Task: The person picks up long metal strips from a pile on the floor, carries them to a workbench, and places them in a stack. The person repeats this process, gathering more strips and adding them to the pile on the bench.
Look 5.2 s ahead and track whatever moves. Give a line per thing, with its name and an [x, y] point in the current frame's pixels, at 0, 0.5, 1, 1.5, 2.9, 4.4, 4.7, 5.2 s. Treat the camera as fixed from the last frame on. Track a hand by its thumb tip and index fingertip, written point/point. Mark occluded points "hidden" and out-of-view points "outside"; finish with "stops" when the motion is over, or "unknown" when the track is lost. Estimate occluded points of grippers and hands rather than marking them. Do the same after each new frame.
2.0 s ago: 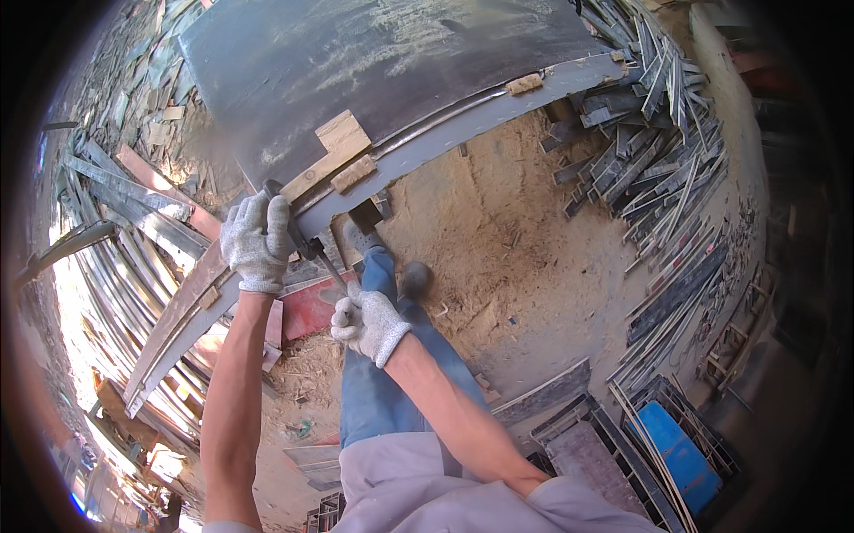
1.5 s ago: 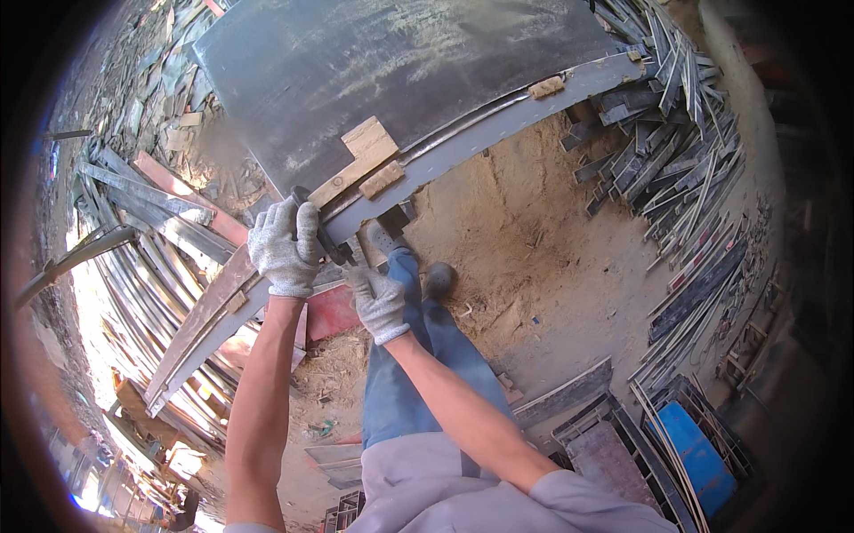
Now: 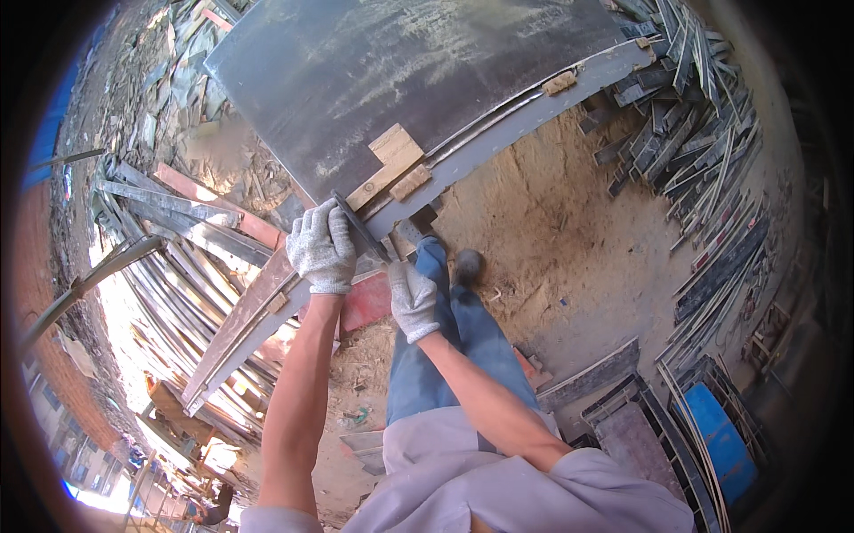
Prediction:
left hand: [338, 212]/[336, 204] [340, 216]/[334, 209] [403, 189]/[391, 179] [528, 245]/[517, 240] [719, 300]/[714, 300] [695, 238]/[695, 234] [694, 240]/[693, 233] [701, 250]/[695, 248]
right hand: [392, 269]/[389, 274] [393, 258]/[392, 280] [490, 262]/[487, 260] [590, 367]/[584, 368] [688, 334]/[685, 333] [694, 254]/[697, 253] [695, 241]/[703, 239] [695, 255]/[698, 250]

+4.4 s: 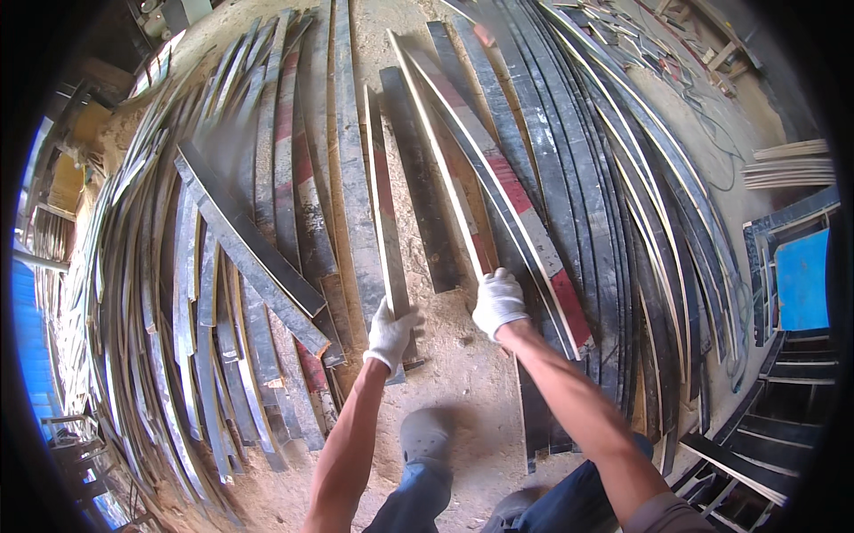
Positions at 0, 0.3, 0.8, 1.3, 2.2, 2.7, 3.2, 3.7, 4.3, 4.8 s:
bundle of long black and red-white strips: [434, 173] [403, 183] [395, 216] [412, 256] [441, 264] [440, 315] [428, 281] [423, 277] [430, 265] [430, 264]
left hand: [415, 313]/[408, 300] [409, 330]/[398, 317] [421, 343]/[436, 335] [439, 377]/[451, 362] [482, 412]/[457, 376] [474, 412]/[457, 372] [465, 411]/[452, 380] [433, 412]/[442, 398] [470, 408]/[468, 389] [466, 407]/[459, 392]
right hand: [485, 297]/[491, 282] [440, 296]/[449, 255] [429, 380]/[441, 329] [524, 321]/[538, 284] [432, 375]/[444, 348] [448, 353]/[446, 350] [446, 365]/[446, 351] [465, 353]/[464, 351] [440, 363]/[448, 352] [465, 371]/[482, 352]

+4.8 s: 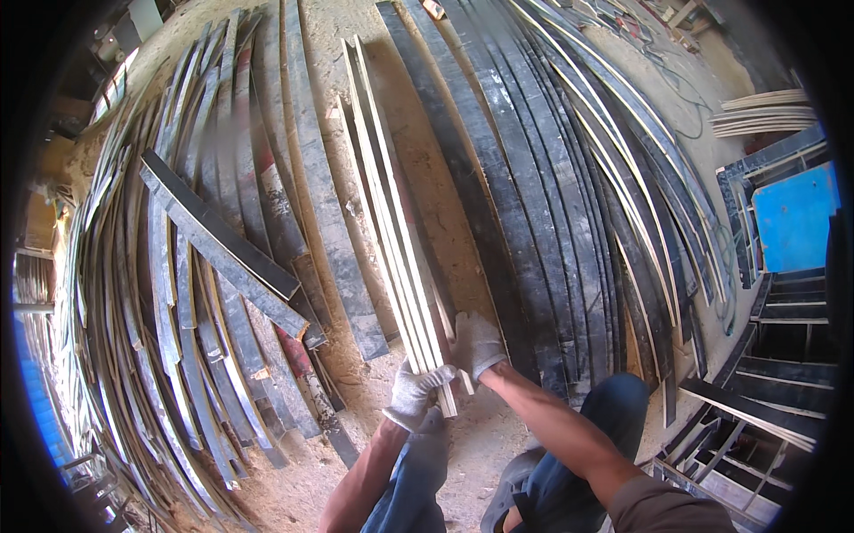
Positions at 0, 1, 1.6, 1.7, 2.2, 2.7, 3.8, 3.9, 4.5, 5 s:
bundle of long black and red-white strips: [395, 224] [415, 227] [477, 285] [499, 356] hidden hidden hidden hidden hidden hidden
left hand: [453, 368]/[445, 354] [456, 362]/[438, 336] [398, 327]/[431, 324] [382, 313]/[470, 314] unknown
right hand: [449, 335]/[464, 314] [437, 317]/[454, 300] [527, 446]/[518, 401] outside/[563, 484] unknown

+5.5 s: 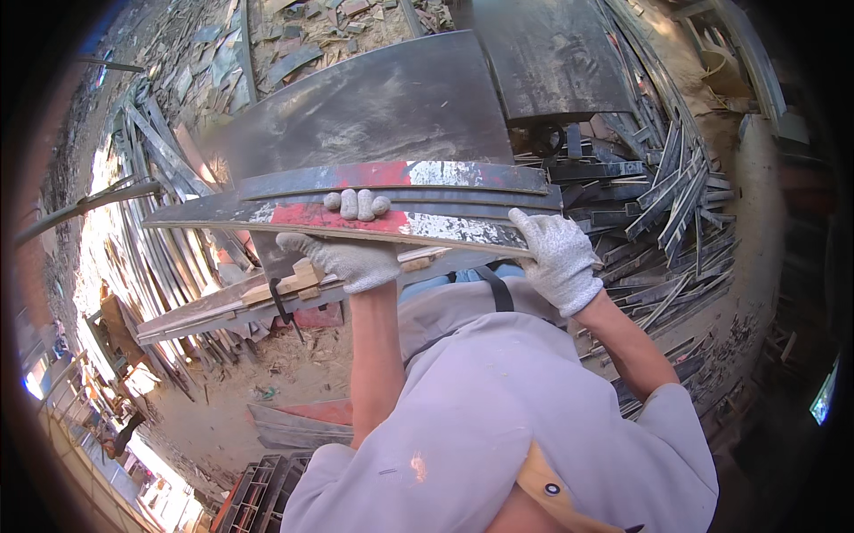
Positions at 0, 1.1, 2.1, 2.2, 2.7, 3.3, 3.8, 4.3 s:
bundle of long black and red-white strips: [380, 207] [427, 194] [403, 190] [388, 191] [387, 194] [412, 179] [405, 178] [407, 173]
left hand: [268, 256]/[326, 212] [295, 205]/[300, 202] [351, 169]/[352, 175] [354, 174]/[353, 187] [392, 214]/[406, 163] [381, 195]/[388, 150] [380, 189]/[388, 140] [377, 190]/[386, 161]
right hand: [520, 253]/[510, 211] [568, 227]/[563, 190] [512, 206]/[515, 158] [504, 224]/[497, 161] [509, 220]/[498, 164] [544, 174]/[563, 152] [546, 150]/[519, 152] [464, 194]/[489, 142]

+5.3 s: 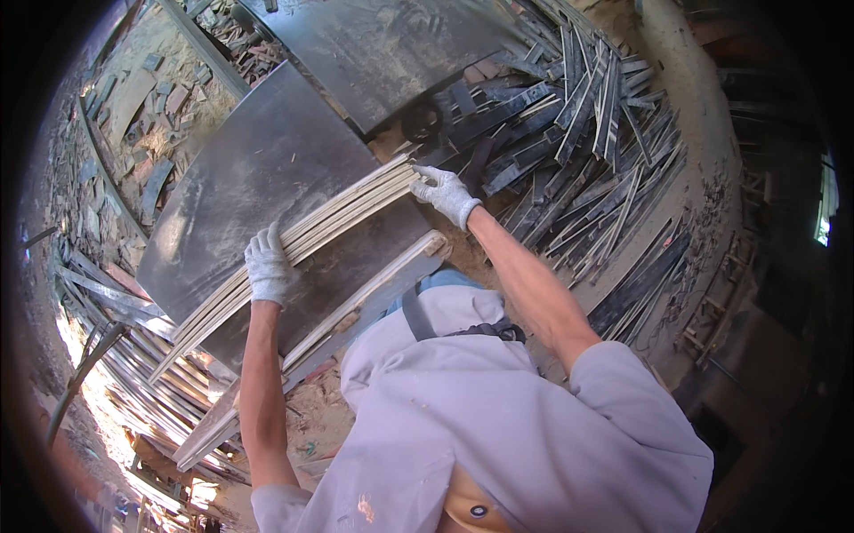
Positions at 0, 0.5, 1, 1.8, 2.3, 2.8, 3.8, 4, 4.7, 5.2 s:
bundle of long black and red-white strips: [300, 240] [297, 242] [298, 242] [295, 251] [272, 227] [230, 176] [206, 147] [205, 146] [203, 141] [200, 138]
dark sliding saw table with fence: [267, 200] [267, 200] [267, 200] [257, 201] [238, 185] [200, 145] [184, 119] [184, 117] stops
left hand: [298, 260]/[274, 222] [296, 261]/[273, 223] [285, 257]/[280, 232] [290, 269]/[277, 243] [272, 245]/[256, 217] [226, 201]/[215, 174] [200, 174]/[190, 149] [199, 171]/[188, 145] [197, 170]/[185, 143] [194, 166]/[183, 142]
right hand: [408, 187]/[411, 169] [399, 192]/[404, 178] [402, 188]/[406, 171] [339, 227]/[322, 208] [316, 199]/[297, 178] [272, 148]/[260, 133] [244, 128]/[235, 105] [239, 126]/[232, 104] [237, 125]/[229, 100] [235, 122]/[226, 99]

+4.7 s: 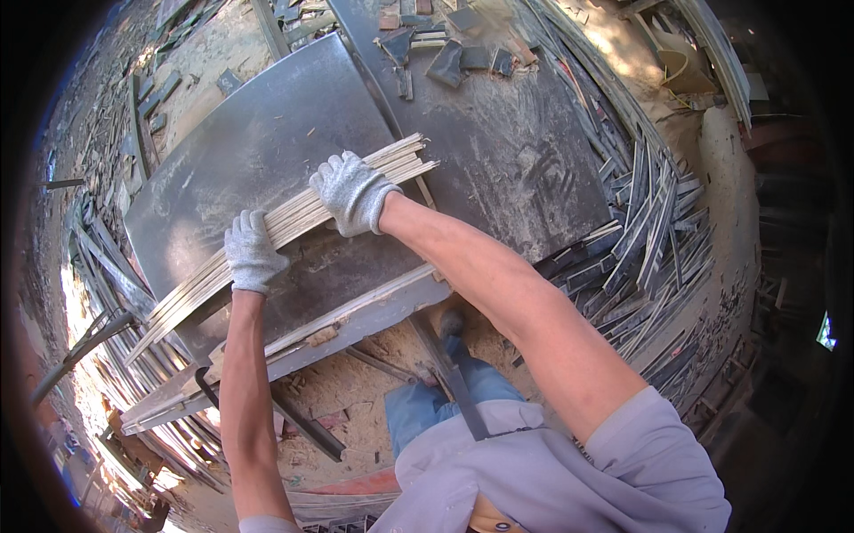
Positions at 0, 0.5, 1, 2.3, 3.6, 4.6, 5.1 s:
bundle of long black and red-white strips: [287, 221] [283, 217] [281, 212] [303, 329] [490, 349] [473, 373] [487, 365]
dark sliding saw table with fence: [267, 180] [264, 176] [262, 170] [332, 323] stops
left hand: [272, 247]/[263, 213] [269, 243]/[261, 211] [268, 236]/[257, 206] [342, 355]/[294, 357] [474, 389]/[445, 359] [412, 413]/[397, 391] [406, 414]/[386, 392]
right hand: [333, 221]/[327, 185] [331, 215]/[324, 182] [328, 209]/[320, 176] [410, 309]/[406, 271] [621, 283]/[602, 272] [559, 336]/[572, 326] [575, 321]/[558, 294]

